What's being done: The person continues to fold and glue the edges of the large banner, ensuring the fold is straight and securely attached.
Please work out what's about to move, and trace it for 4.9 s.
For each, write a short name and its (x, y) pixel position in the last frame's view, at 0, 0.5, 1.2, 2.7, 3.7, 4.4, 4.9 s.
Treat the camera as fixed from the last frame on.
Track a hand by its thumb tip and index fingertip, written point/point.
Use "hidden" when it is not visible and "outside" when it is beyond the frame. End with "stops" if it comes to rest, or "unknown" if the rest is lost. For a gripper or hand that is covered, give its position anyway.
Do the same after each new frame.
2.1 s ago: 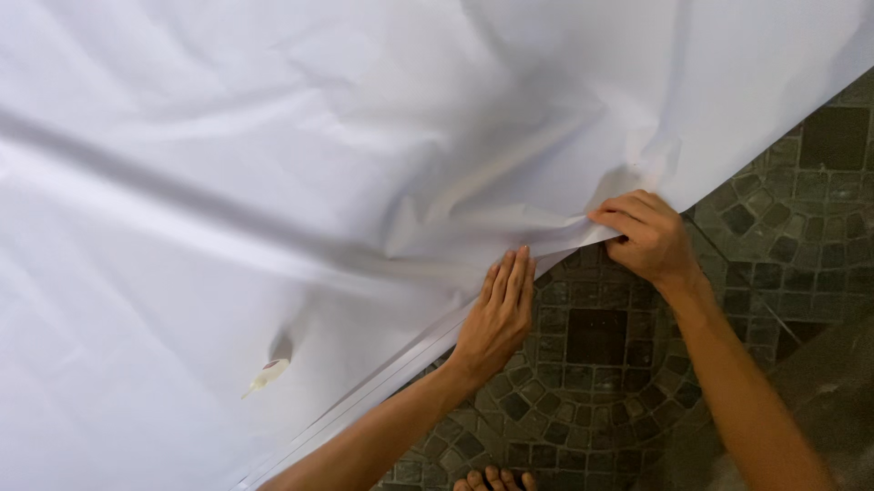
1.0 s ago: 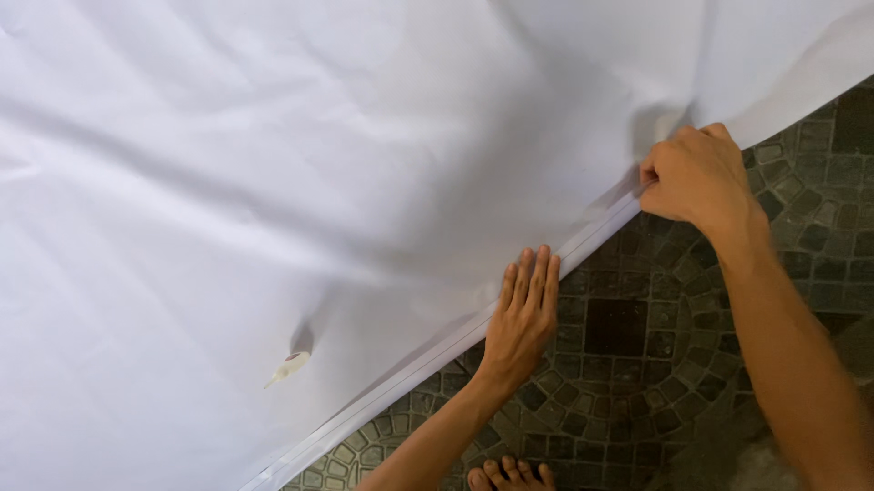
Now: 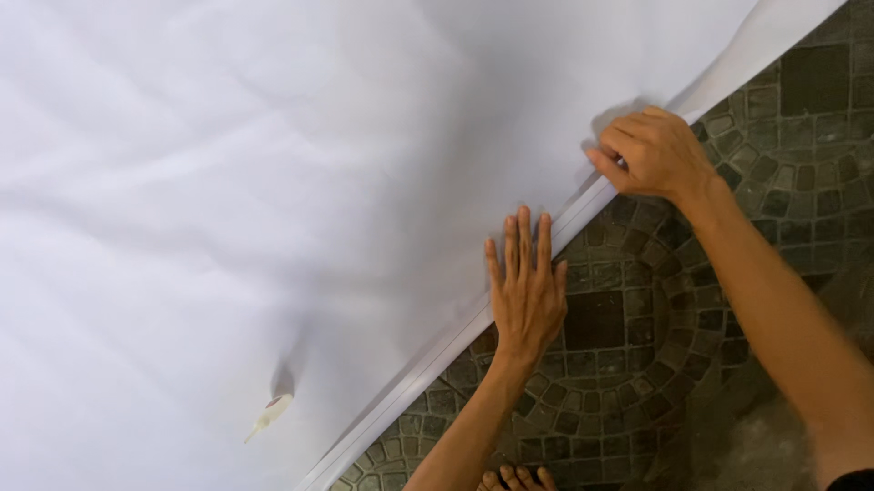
large white banner: (328, 191) (322, 183) (327, 194) (238, 369) (205, 409) (205, 412) (216, 411)
small white glue bottle: (273, 412) (273, 412) (273, 412) (273, 412) (273, 412) (329, 451) (324, 469)
left hand: (562, 260)/(544, 215) (581, 275)/(572, 223) (590, 271)/(580, 226) (379, 422)/(350, 395) (353, 465)/(327, 452) (345, 468)/(335, 477) (345, 469)/(331, 473)
right hand: (590, 149)/(623, 161) (594, 112)/(640, 116) (547, 199)/(543, 172) (429, 406)/(403, 371) (312, 444)/(280, 406) (340, 451)/(321, 454) (329, 470)/(316, 474)

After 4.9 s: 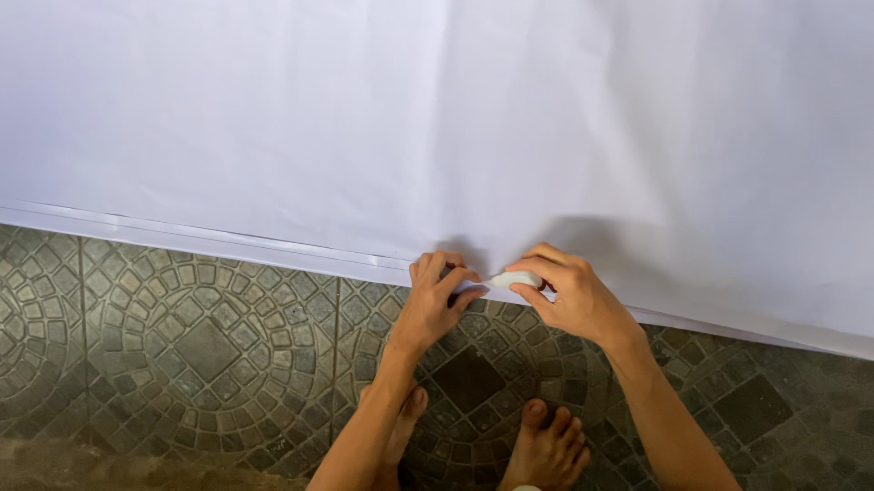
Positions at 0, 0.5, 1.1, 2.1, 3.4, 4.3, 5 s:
large white banner: (457, 143) (487, 149) (524, 150) (520, 150) (505, 144) (519, 131) (505, 130)
small white glue bottle: (518, 280) (572, 293) (647, 299) (691, 207) stops
left hand: (481, 293)/(474, 284) (496, 285)/(482, 284) (496, 283)/(487, 282) (536, 275)/(494, 250) (490, 327)/(508, 285) (534, 328)/(557, 295) (539, 304)/(547, 295)
right hand: (515, 284)/(505, 275) (569, 299)/(560, 287) (642, 302)/(640, 293) (674, 230)/(745, 194) (582, 357)/(583, 305) (569, 337)/(574, 301) (569, 301)/(573, 298)

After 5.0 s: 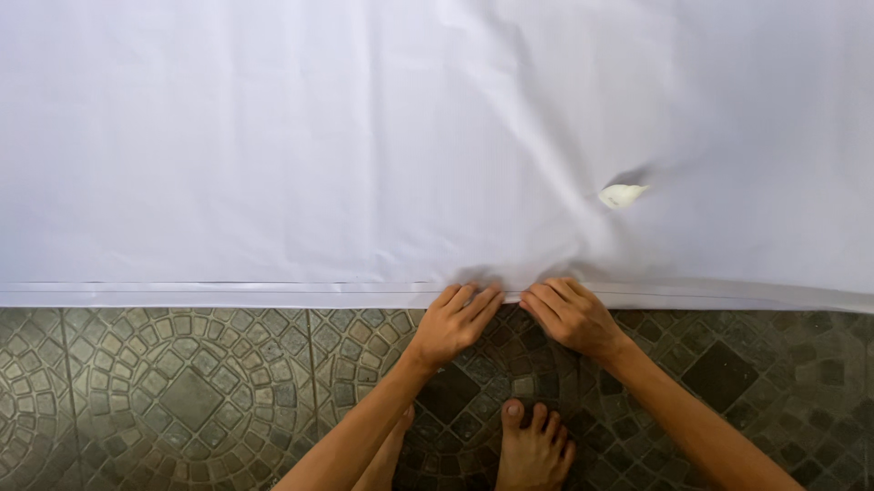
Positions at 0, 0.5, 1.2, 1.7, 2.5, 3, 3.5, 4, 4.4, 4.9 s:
large white banner: (437, 153) (355, 161) (359, 143) (383, 133) (486, 106) (513, 90) (606, 94) (636, 109) (636, 124) (636, 135)
left hand: (495, 307)/(501, 296) (311, 308)/(320, 276) (309, 320)/(319, 289) (413, 315)/(414, 284) (595, 280)/(587, 279) (594, 260)/(591, 272) (599, 257)/(590, 260) (652, 286)/(647, 270) (677, 288)/(684, 249) (700, 291)/(714, 253)
right hand: (524, 299)/(528, 296) (521, 315)/(524, 290) (504, 295)/(524, 282) (504, 290)/(517, 284) (601, 281)/(614, 279) (599, 277)/(613, 272) (640, 281)/(648, 276) (687, 282)/(701, 280) (708, 280)/(727, 278) (717, 279)/(740, 280)

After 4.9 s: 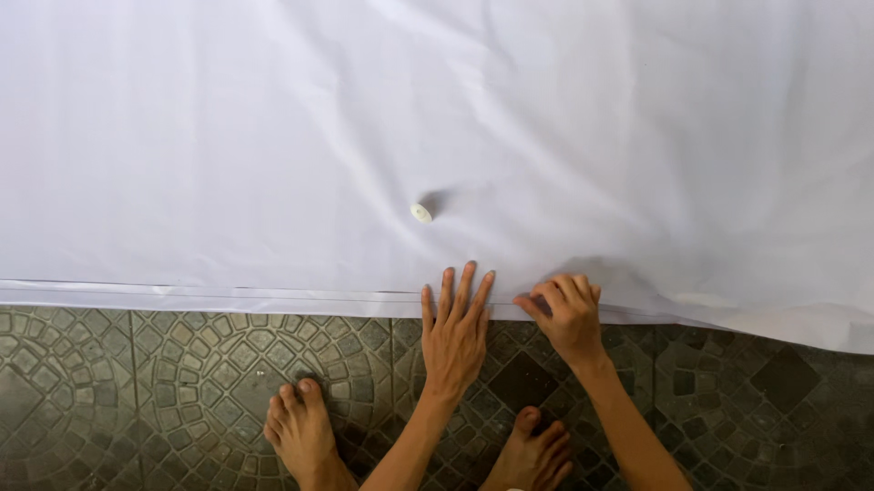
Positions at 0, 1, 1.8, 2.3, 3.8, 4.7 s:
large white banner: (437, 158) (394, 146) (368, 168) (379, 175) (405, 168) (412, 165)
small white glue bottle: (421, 213) (421, 213) (434, 294) (437, 299) (554, 215) (544, 209)
left hand: (486, 308)/(494, 273) (432, 305)/(417, 285) (415, 308)/(411, 311) (417, 310)/(398, 325) (443, 329)/(439, 300) (452, 357)/(454, 306)
right hand: (518, 296)/(536, 299) (417, 229)/(444, 181) (438, 301)/(427, 291) (438, 305)/(433, 301) (542, 218)/(546, 206) (466, 364)/(452, 311)

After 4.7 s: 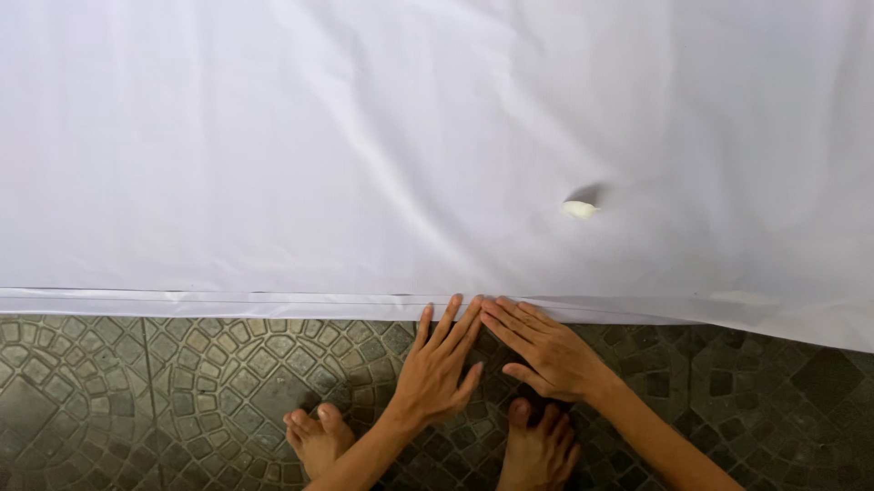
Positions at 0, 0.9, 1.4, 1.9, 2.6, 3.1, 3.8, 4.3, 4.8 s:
large white banner: (437, 161) (442, 158) (448, 155) (414, 151) (312, 148) (352, 127) (374, 115) (401, 57) (399, 42)
left hand: (483, 363)/(485, 310) (485, 364)/(502, 311) (488, 355)/(509, 312) (326, 400)/(321, 394) (407, 327)/(411, 304) (458, 315)/(460, 293) (528, 323)/(525, 291) (548, 307)/(545, 297) (552, 298)/(545, 288)
right hand: (498, 370)/(482, 314) (542, 360)/(523, 315) (556, 354)/(540, 314) (547, 353)/(532, 310) (443, 356)/(421, 314) (551, 338)/(537, 310) (540, 305)/(545, 296) (565, 298)/(565, 289) (545, 230)/(598, 181)

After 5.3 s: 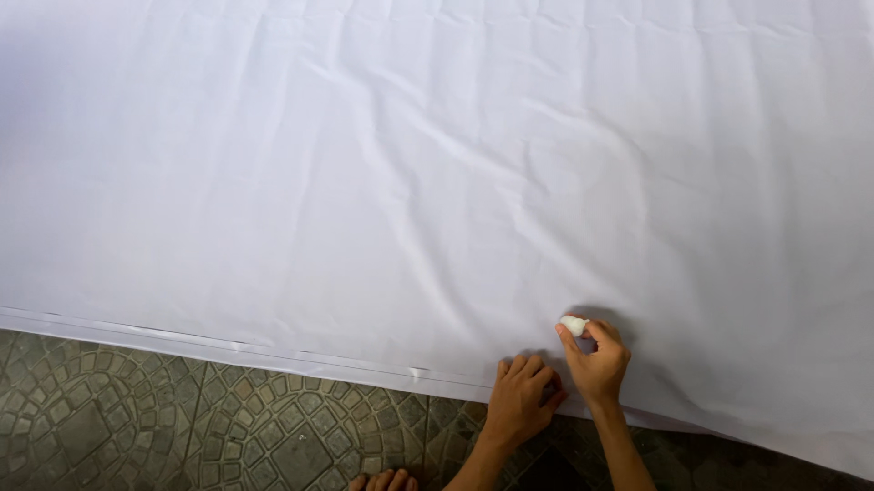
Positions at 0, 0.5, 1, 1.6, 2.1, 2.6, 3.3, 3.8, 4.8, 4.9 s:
large white banner: (457, 198) (463, 218) (473, 216) (546, 261) (577, 272) (582, 272) (585, 267) (579, 270) (594, 270) (595, 270)
small white glue bottle: (574, 325) (584, 336) (615, 326) (745, 363) (809, 351) (865, 347) stops
left hand: (563, 394)/(548, 391) (572, 402)/(552, 389) (630, 418)/(630, 412) (680, 419)/(680, 422) (694, 423)/(686, 425) (691, 419)/(693, 427) (710, 446)/(730, 413) (718, 465)/(734, 422) stops
right hand: (563, 327)/(569, 325) (572, 341)/(576, 327) (604, 341)/(606, 328) (707, 379)/(710, 380) (743, 360)/(757, 349) (734, 423)/(740, 436) (739, 415)/(756, 415) (794, 452)/(832, 452) outside outside

